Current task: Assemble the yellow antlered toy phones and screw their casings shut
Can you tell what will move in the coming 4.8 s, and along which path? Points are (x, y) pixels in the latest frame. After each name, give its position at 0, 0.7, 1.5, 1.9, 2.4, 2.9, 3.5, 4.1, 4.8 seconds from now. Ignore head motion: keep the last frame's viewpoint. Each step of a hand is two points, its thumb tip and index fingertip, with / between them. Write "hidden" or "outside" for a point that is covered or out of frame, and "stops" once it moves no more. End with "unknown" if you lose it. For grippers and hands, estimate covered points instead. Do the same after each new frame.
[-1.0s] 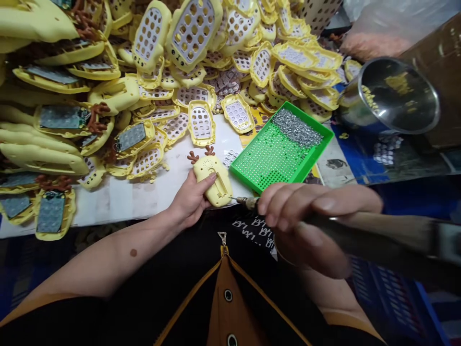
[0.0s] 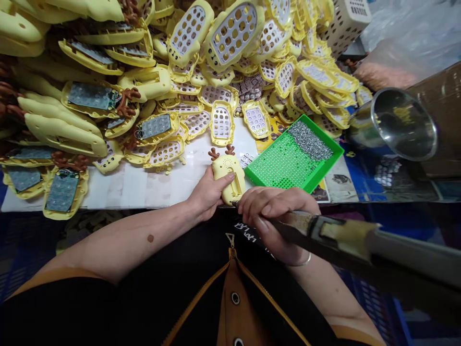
yellow antlered toy phone: (229, 178) (223, 178) (202, 204) hidden hidden hidden hidden hidden hidden
electric screwdriver: (360, 252) outside hidden hidden outside stops
yellow antlered back casing with circuit board: (63, 189) (63, 189) (63, 189) (63, 189) (31, 205) (184, 198) (178, 185) (159, 192) (173, 181)
yellow front casing with keypad holes: (256, 119) (256, 119) (256, 119) (256, 119) (256, 119) (256, 119) (251, 110) (202, 191) (186, 182)
left hand: (235, 174)/(227, 166) (225, 161)/(226, 165) (197, 205)/(205, 187) (34, 236)/(30, 213) (70, 204)/outside (194, 192)/(196, 165) (150, 160)/(198, 172) (119, 174)/(179, 185) (169, 173)/(176, 156)
right hand: (254, 219)/(270, 223) outside (207, 218)/(205, 192) (190, 205)/(192, 198) (187, 203)/(184, 200) (203, 183)/(202, 173) (251, 111)/(255, 110) (221, 200)/(194, 193) (176, 215)/(184, 168)

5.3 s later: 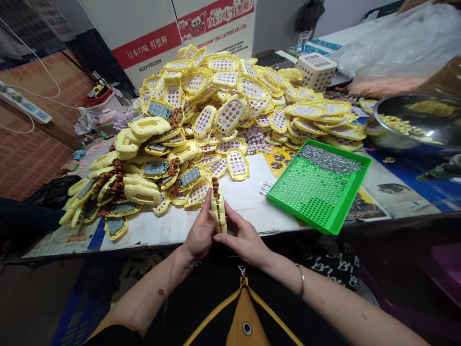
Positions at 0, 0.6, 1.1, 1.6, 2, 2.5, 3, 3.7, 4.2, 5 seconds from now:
yellow antlered back casing with circuit board: (215, 210) (219, 226) (226, 223) (227, 225) (227, 221) (234, 220) (236, 215) (225, 208) (227, 208) (229, 209)
yellow front casing with keypad holes: (221, 212) (215, 230) (223, 228) (224, 230) (225, 226) (234, 225) (236, 211) (226, 205) (229, 205) (230, 208)
left hand: (214, 209)/(216, 190) (214, 213)/(218, 202) (221, 212)/(219, 204) (224, 212)/(223, 205) (227, 220)/(227, 206) (236, 218)/(234, 207) (244, 216)/(241, 205) (212, 198)/(218, 193) (219, 201)/(222, 195) (241, 213)/(236, 204)
right hand: (213, 238)/(218, 200) (223, 244)/(213, 232) (225, 229)/(229, 230) (228, 228)/(236, 237) (232, 229)/(234, 228) (243, 222)/(237, 214) (245, 217)/(241, 209) (238, 221)/(232, 207) (233, 219)/(233, 212) (241, 220)/(244, 189)

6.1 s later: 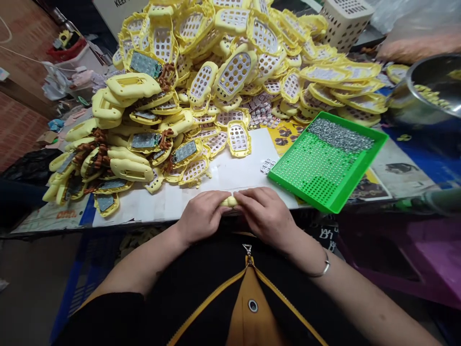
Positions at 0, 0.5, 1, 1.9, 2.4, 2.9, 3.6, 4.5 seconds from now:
electric screwdriver: (439, 202) (439, 202) (439, 202) (439, 202) (439, 202) outside outside outside
yellow antlered back casing with circuit board: (230, 203) (226, 202) (224, 196) (212, 176) (238, 183) (262, 186) (260, 184) (261, 196)
left hand: (226, 204)/(234, 195) (222, 203)/(227, 193) (217, 200)/(220, 191) (210, 180)/(224, 176) (242, 185)/(242, 175) (268, 179)/(265, 175) (265, 176)/(260, 172) (270, 189)/(266, 182)
right hand: (240, 202)/(234, 194) (235, 201)/(230, 190) (234, 198)/(228, 187) (230, 193)/(233, 185) (244, 196)/(238, 187) outside (404, 150)/(413, 137) (431, 162)/(436, 147)

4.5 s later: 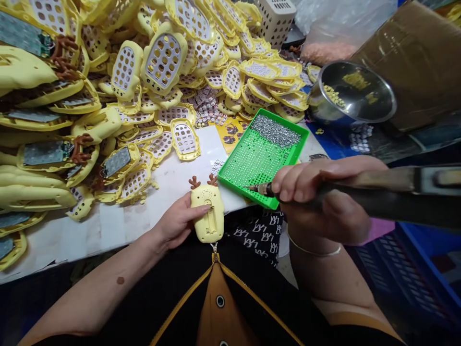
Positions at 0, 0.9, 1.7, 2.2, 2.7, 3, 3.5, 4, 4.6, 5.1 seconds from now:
electric screwdriver: (375, 192) (324, 190) (406, 161) (392, 160) (382, 177) (317, 220) (280, 196) (252, 214) (416, 166) (395, 160)
yellow antlered back casing with circuit board: (207, 212) (206, 215) (207, 212) (204, 210) (202, 211) (202, 216) (203, 219) (202, 224) (197, 197) (197, 196)
left hand: (213, 206)/(213, 193) (216, 209)/(216, 195) (216, 205)/(217, 191) (211, 203)/(211, 190) (211, 206)/(209, 193) (212, 212)/(210, 199) (211, 214)/(211, 203) (209, 217)/(210, 206) (197, 189)/(201, 179) (197, 185)/(199, 177)
right hand: (321, 194)/(323, 179) (220, 207)/(232, 203) (304, 162)/(307, 155) (284, 165)/(294, 157) (308, 173)/(312, 166) (259, 236)/(260, 217) (193, 215)/(198, 205) (201, 233)/(202, 225) (303, 164)/(313, 156) (291, 162)/(296, 155)

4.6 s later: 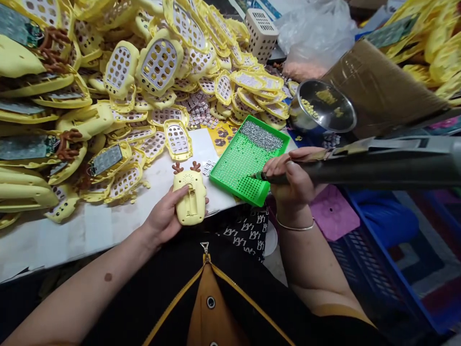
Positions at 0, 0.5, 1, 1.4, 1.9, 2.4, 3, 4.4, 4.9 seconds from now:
electric screwdriver: (367, 165) (346, 158) hidden hidden hidden hidden (326, 154) hidden hidden
yellow antlered back casing with circuit board: (190, 196) (190, 194) (188, 193) (188, 194) (187, 194) (186, 194) (192, 187) (189, 184) (189, 188)
left hand: (190, 187)/(193, 179) (190, 183)/(192, 177) (187, 183)/(187, 177) (187, 184)/(187, 176) (187, 183)/(187, 177) (195, 189)/(186, 178) (198, 182)/(191, 172) (194, 179)/(189, 169) unknown
right hand: (286, 164)/(293, 157) (277, 161)/(280, 156) (291, 197)/(294, 188) (235, 234)/(235, 220) (213, 233)/(215, 227) (238, 233)/(242, 224) (277, 165)/(279, 160) unknown

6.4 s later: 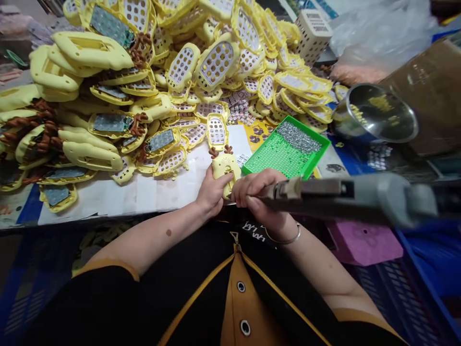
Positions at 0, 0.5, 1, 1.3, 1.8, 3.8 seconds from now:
electric screwdriver: (398, 213) outside stops
yellow antlered back casing with circuit board: (226, 173) (231, 182) (212, 191) (170, 195) (163, 220) hidden
yellow front casing with keypad holes: hidden hidden hidden (170, 189) (163, 213) hidden
left hand: (234, 173)/(223, 161) (230, 180)/(228, 168) (209, 197)/(210, 180) (174, 203)/(179, 168) (151, 227)/(149, 204) (108, 225)/(138, 215)

